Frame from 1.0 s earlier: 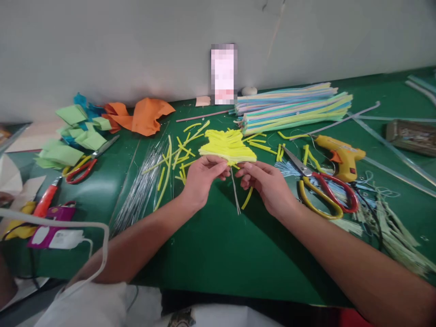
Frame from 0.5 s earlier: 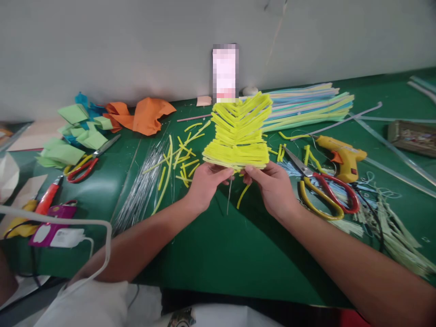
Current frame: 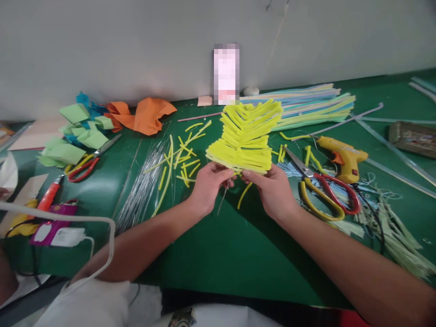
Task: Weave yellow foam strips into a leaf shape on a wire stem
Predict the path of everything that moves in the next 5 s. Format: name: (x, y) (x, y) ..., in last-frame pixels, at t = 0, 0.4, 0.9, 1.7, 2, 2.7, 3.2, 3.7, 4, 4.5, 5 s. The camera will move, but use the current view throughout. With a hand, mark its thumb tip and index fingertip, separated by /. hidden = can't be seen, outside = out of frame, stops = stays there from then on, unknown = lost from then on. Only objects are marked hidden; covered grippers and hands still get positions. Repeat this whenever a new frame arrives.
yellow woven leaf on wire stem: (244, 139) (248, 140) (259, 146) (262, 146) (264, 143) (270, 143) (264, 144) (260, 148) (260, 147) stops
left hand: (235, 171)/(232, 170) (238, 171)/(233, 174) (238, 173)/(234, 175) (238, 183)/(235, 185) (239, 178)/(230, 181) (242, 181)/(235, 181) (243, 179)/(235, 177) (245, 183)/(240, 181) stops
right hand: (242, 172)/(244, 163) (246, 168)/(250, 165) (257, 160)/(254, 158) (263, 161)/(258, 163) (264, 159)/(258, 162) (271, 155)/(269, 156) (267, 158)/(264, 156) (265, 158)/(261, 157) (265, 156)/(262, 155) (256, 158)/(260, 153) (260, 156)/(263, 152)

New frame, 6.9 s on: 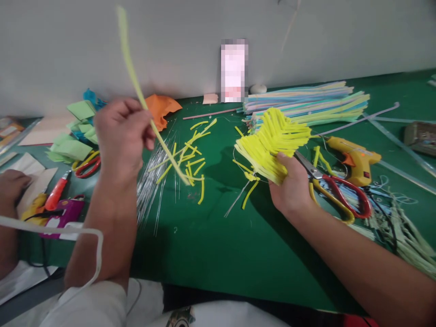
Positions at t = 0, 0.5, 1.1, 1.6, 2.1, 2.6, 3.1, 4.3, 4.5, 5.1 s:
yellow woven leaf on wire stem: (271, 145) (271, 146) (269, 146) (269, 146) (260, 149) (257, 151) (245, 143) (228, 138) (235, 145) (240, 155)
long pale yellow strip: (149, 114) (183, 133) (205, 151) (201, 161) (195, 165) (184, 165) (165, 155) (227, 163) (232, 168) (237, 179)
left hand: (152, 115)/(149, 123) (180, 122)/(180, 135) (196, 140)/(197, 146) (240, 168)/(234, 163) (246, 177)/(245, 168) (250, 181)/(252, 169) (244, 171)/(241, 164) (234, 164)/(231, 161) (238, 167)/(234, 168) (218, 151)/(214, 156)
right hand: (278, 154)/(280, 155) (276, 154)/(280, 154) (273, 155)/(278, 154) (272, 155)/(275, 153) (266, 158)/(268, 154) (263, 158)/(263, 155) (269, 156)/(270, 150) (269, 156)/(266, 155) (263, 158)/(258, 162) (261, 161)/(257, 163)

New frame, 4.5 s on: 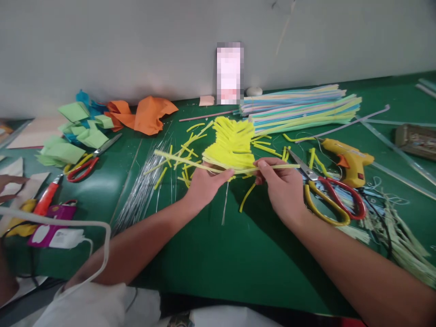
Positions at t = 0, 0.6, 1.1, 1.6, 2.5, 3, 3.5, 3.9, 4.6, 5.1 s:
yellow woven leaf on wire stem: (230, 148) (236, 158) (235, 154) (236, 153) (236, 154) (237, 156) (236, 157) (234, 157) stops
long pale yellow strip: (228, 171) (233, 182) (232, 174) (233, 174) (234, 177) (228, 174) (228, 175) (227, 174) (226, 173) (232, 173)
left hand: (234, 170)/(230, 171) (214, 154)/(210, 159) (231, 170)/(231, 168) (232, 175)/(233, 165) (232, 170)/(233, 171) (223, 156)/(219, 159) (222, 159)/(221, 161) (218, 155)/(215, 155) (225, 162)/(220, 157) (229, 172)/(232, 164)
right hand: (259, 161)/(254, 164) (257, 164)/(253, 165) (240, 177)/(233, 176) (239, 179)/(231, 178) (231, 186)/(234, 187) (232, 189)/(229, 190) (228, 188)/(228, 186) (228, 188)/(235, 188) (227, 182)/(226, 188) (232, 183)/(232, 186)

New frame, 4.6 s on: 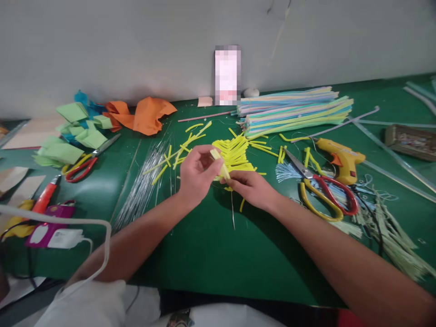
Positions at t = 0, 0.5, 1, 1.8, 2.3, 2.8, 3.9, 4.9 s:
long pale yellow strip: (225, 172) (231, 172) (229, 170) (228, 168) (228, 170) (230, 174) (234, 175) (231, 180)
left hand: (224, 160)/(219, 156) (228, 171)/(231, 163) (231, 169)/(228, 169) (233, 170)/(230, 167) (231, 170)/(233, 169) (232, 173)/(230, 172) (232, 178)/(235, 174) (222, 184)/(223, 184)
right hand: (227, 181)/(225, 187) (231, 181)/(231, 185) (229, 179)/(227, 185) (230, 179)/(228, 184) (231, 179)/(229, 185) (228, 179)/(232, 177) (235, 180)/(237, 178) (238, 173)/(240, 171)

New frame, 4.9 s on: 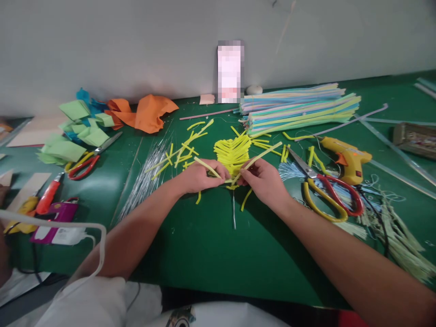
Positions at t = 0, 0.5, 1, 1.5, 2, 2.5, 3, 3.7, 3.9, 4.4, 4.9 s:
long pale yellow strip: (233, 179) (233, 180) (234, 170) (245, 174) (250, 168) (245, 172) (245, 168) stops
left hand: (224, 182)/(225, 182) (222, 183)/(222, 185) (225, 163)/(222, 165) (204, 165)/(182, 147) (257, 190)/(249, 199) (239, 171)/(243, 179) (241, 175)/(243, 179) (237, 168)/(241, 176) (238, 169)/(240, 177) (237, 169)/(239, 172) (237, 172)/(241, 168)
right hand: (240, 171)/(242, 170) (242, 171)/(246, 169) (247, 166)/(249, 170) (255, 161)/(258, 162) (257, 159)/(263, 161) (247, 173)/(251, 174) (251, 165)/(250, 168) (240, 173)/(241, 174) stops

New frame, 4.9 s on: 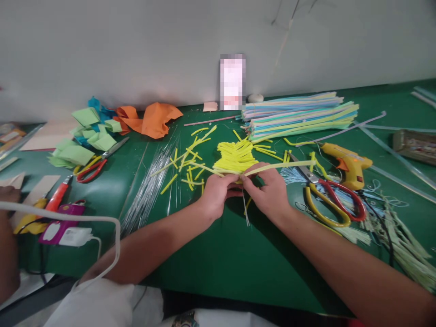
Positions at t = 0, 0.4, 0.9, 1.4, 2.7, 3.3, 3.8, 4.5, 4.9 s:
yellow woven leaf on wire stem: (236, 159) (235, 159) (235, 154) (235, 142) (237, 139) (236, 136) (244, 143) (241, 140) (239, 142)
left hand: (240, 176)/(244, 172) (239, 177)/(240, 171) (242, 173)/(241, 172) (243, 177)/(245, 173) (243, 176)/(242, 184) (244, 174)/(242, 176) (245, 175)/(244, 175) (244, 177)/(247, 177) (249, 178)/(248, 185)
right hand: (244, 176)/(244, 180) (247, 175)/(249, 182) (252, 173)/(262, 182) (241, 181)/(242, 177) (233, 184)/(240, 188) (233, 184)/(238, 181) (249, 171)/(252, 172) (246, 172)/(249, 177) (245, 170)/(248, 174)

